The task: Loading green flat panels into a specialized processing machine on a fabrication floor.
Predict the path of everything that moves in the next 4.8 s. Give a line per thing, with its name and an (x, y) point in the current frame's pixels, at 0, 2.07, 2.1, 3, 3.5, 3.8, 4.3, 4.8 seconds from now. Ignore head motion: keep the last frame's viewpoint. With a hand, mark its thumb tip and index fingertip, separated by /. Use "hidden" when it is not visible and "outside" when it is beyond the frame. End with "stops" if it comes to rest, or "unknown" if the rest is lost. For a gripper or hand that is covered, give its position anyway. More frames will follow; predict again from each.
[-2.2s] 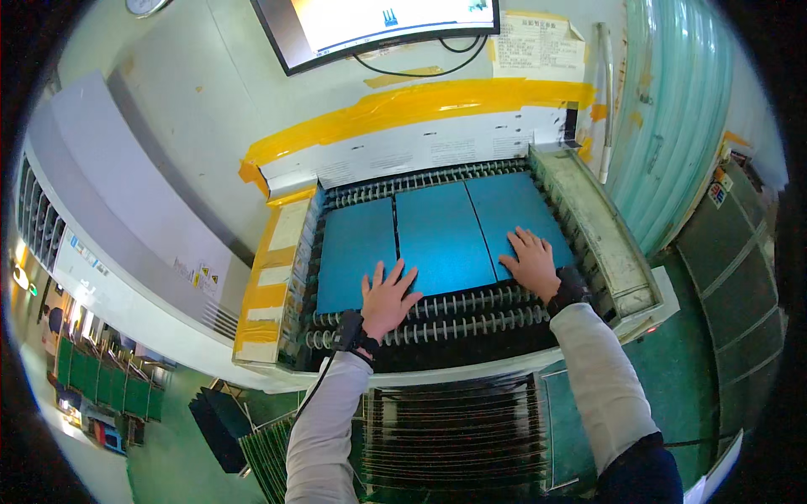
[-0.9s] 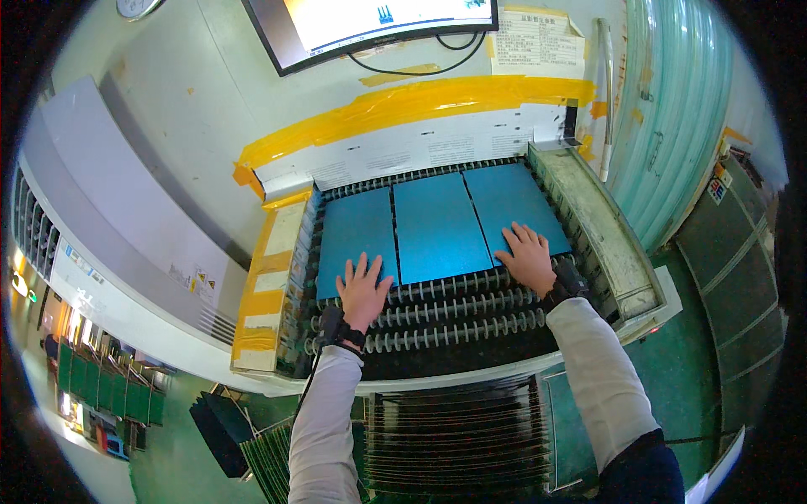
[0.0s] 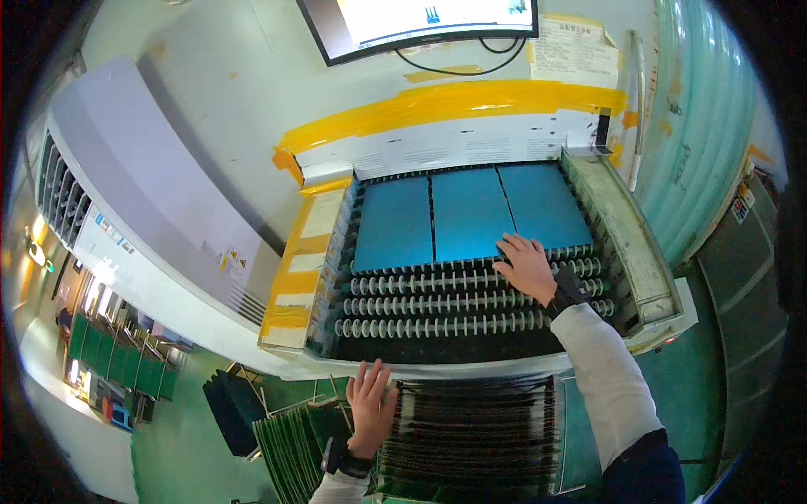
green flat panel: hidden hidden hidden (466, 403) (433, 415) (414, 366) (485, 384) (518, 311)
green flat panel: hidden hidden hidden (475, 397) (450, 402) (454, 378) (477, 405) (443, 433)
left hand: (395, 391)/(388, 369) (410, 469)/(383, 450) (410, 469)/(383, 450) (417, 463)/(388, 447) (412, 463)/(384, 448) (414, 450)/(381, 434) (427, 480)/(435, 467) (390, 503)/(397, 493)
right hand: (497, 266)/(502, 243) (478, 395)/(484, 382) (481, 395)/(487, 382) (499, 383)/(502, 377) (501, 386)/(517, 375) (561, 358)/(560, 349) (560, 362)/(559, 351) (566, 327)/(559, 325)

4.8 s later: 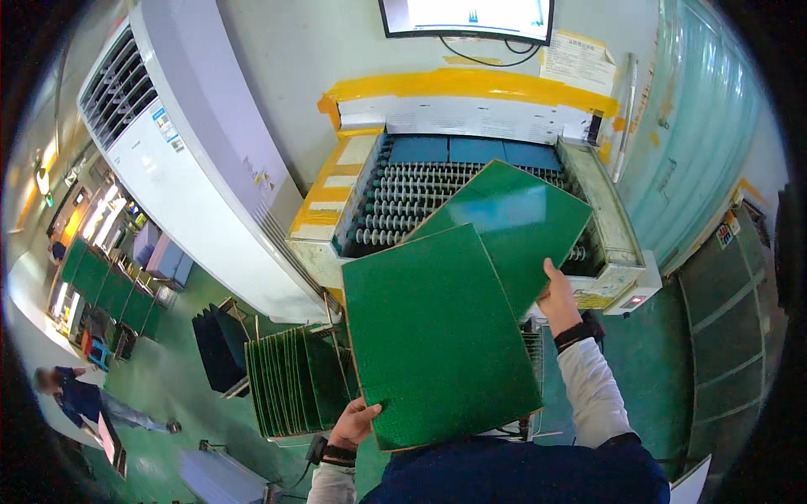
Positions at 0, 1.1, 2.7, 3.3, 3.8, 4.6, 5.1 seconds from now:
green flat panel: (507, 233) (510, 158) stops
green flat panel: (435, 338) (408, 348) (467, 315) (493, 291) (482, 297) (477, 283) (480, 276)
left hand: (378, 407)/(386, 399) (366, 423)/(372, 413) (404, 386)/(412, 379) (393, 357)/(405, 352) (401, 362)/(405, 360) (382, 347)/(387, 347) (384, 332)/(390, 333)
right hand: (544, 262)/(539, 262) (499, 235)/(496, 239) (535, 276)/(525, 275) (551, 313)/(542, 307) (534, 327)/(529, 314) (511, 337)/(501, 335) (500, 338)/(484, 345)

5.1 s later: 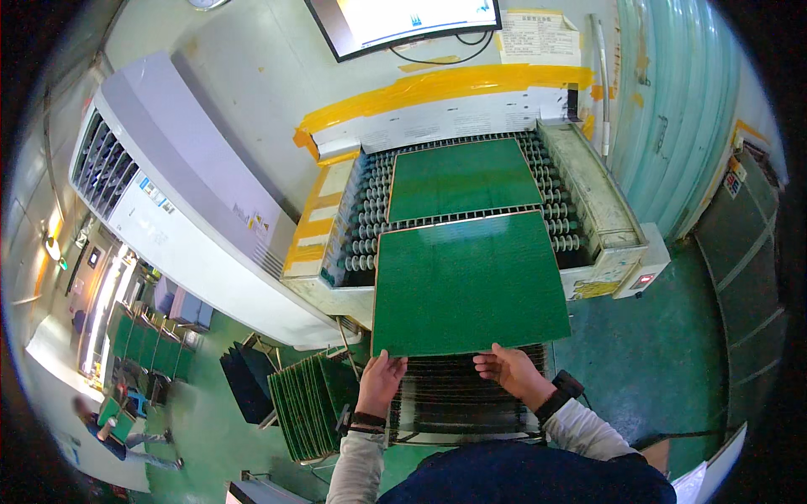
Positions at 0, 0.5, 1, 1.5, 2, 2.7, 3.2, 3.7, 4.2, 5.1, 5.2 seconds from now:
green flat panel: (469, 285) (469, 273) (468, 271) (468, 263) (466, 258) (465, 252) (464, 246) (461, 242) (458, 231) hidden hidden
left hand: (383, 354)/(389, 353) (392, 353)/(398, 348) (428, 391)/(409, 372) (434, 393)/(412, 372) unknown
right hand: (497, 345)/(483, 353) (496, 328)/(481, 340) (494, 324)/(480, 336) (493, 316)/(481, 328) (492, 310)/(481, 321) (491, 301)/(480, 312) (491, 292)/(480, 304) (491, 285)/(482, 297) (501, 263)/(491, 272) (321, 471)/(327, 481) (314, 486)/(320, 495)

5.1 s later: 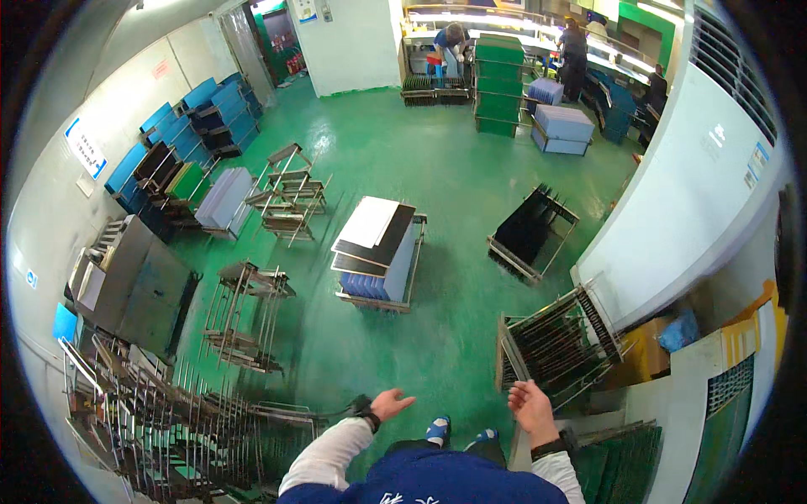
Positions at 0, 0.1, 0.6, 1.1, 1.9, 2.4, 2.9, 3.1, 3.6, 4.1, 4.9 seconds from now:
black boards with pink papers: (373, 236) (373, 236) (373, 236) (373, 236) (373, 236) (375, 234) (374, 231) (372, 226) (377, 229) (386, 215) (365, 220)
left hand: (412, 399)/(401, 396) (399, 401)/(386, 397) (383, 353)/(376, 358) (379, 292)/(375, 299) (341, 248)/(334, 252) (347, 247)/(337, 250) (349, 246)/(345, 250) (345, 246)/(341, 248) (341, 246)/(340, 248) (345, 242)/(344, 244) (366, 209)/(368, 213)
right hand: (534, 380)/(521, 386) (511, 371)/(497, 377) (472, 314)/(462, 323) (467, 293)/(459, 302) (399, 267)/(400, 276) (399, 259)/(410, 268) (400, 262)/(401, 268) (398, 258)/(398, 263) (397, 266)/(400, 272) (403, 258)/(400, 263) (336, 270)/(348, 273)

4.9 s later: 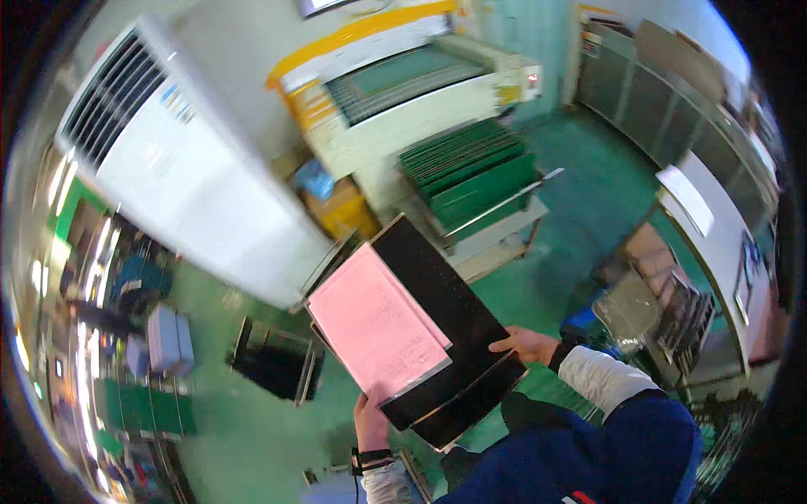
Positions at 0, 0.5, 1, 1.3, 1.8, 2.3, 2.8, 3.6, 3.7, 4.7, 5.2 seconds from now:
black boards with pink papers: (410, 330) (603, 302) (683, 218) (689, 203) (688, 210) (678, 171) hidden hidden hidden hidden hidden
metal rack of lavender-blue panels: (353, 485) (353, 485) (353, 485) (353, 485) (353, 485) (353, 485) (353, 485) (353, 485) (353, 485) (353, 485) (391, 458)
left hand: (374, 390)/(378, 386) (396, 386)/(404, 386) (399, 382)/(403, 369) (390, 379)/(395, 372) (403, 373)/(404, 374) (440, 367)/(444, 371) (455, 416)/(460, 415) (451, 389)/(456, 386) (451, 389)/(456, 387) (476, 447)/(480, 449) (477, 447)/(477, 455)
right hand: (492, 346)/(481, 340) (622, 371)/(619, 361) (681, 274)/(678, 269) (689, 247)/(684, 244) (685, 266)/(677, 264) (565, 290)/(564, 297) (477, 276)/(482, 281) (480, 304)/(488, 302) (480, 304)/(488, 302) (488, 307)/(494, 302) (425, 381)/(426, 380)

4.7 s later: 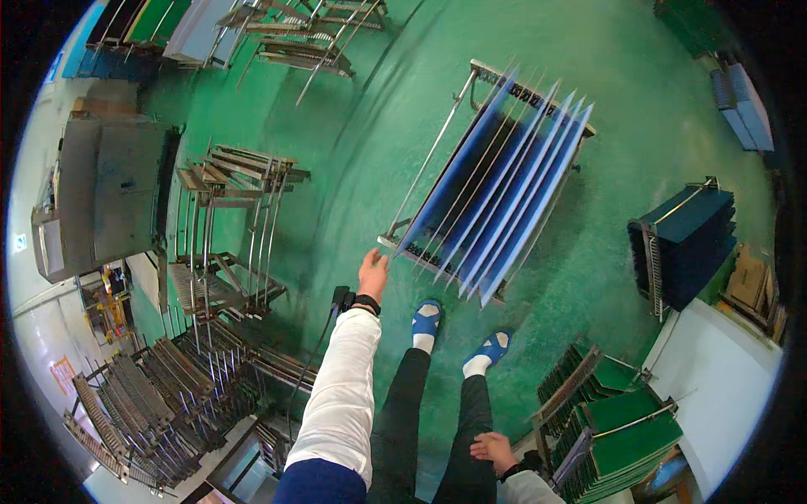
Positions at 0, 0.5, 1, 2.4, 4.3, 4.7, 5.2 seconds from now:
metal rack of lavender-blue panels: (492, 186) (480, 186) (489, 192) (441, 259) (435, 358) stops
left hand: (384, 258)/(378, 251) (383, 253)/(374, 238) (384, 259)/(385, 244) (424, 322)/(423, 312) (481, 467)/(480, 453) (471, 490)/(471, 482) (426, 465)/(434, 454)
right hand: (482, 438)/(477, 442) (511, 306)/(510, 303) (505, 291)/(509, 285) (534, 344)/(530, 339) (535, 492)/(532, 487) outside outside

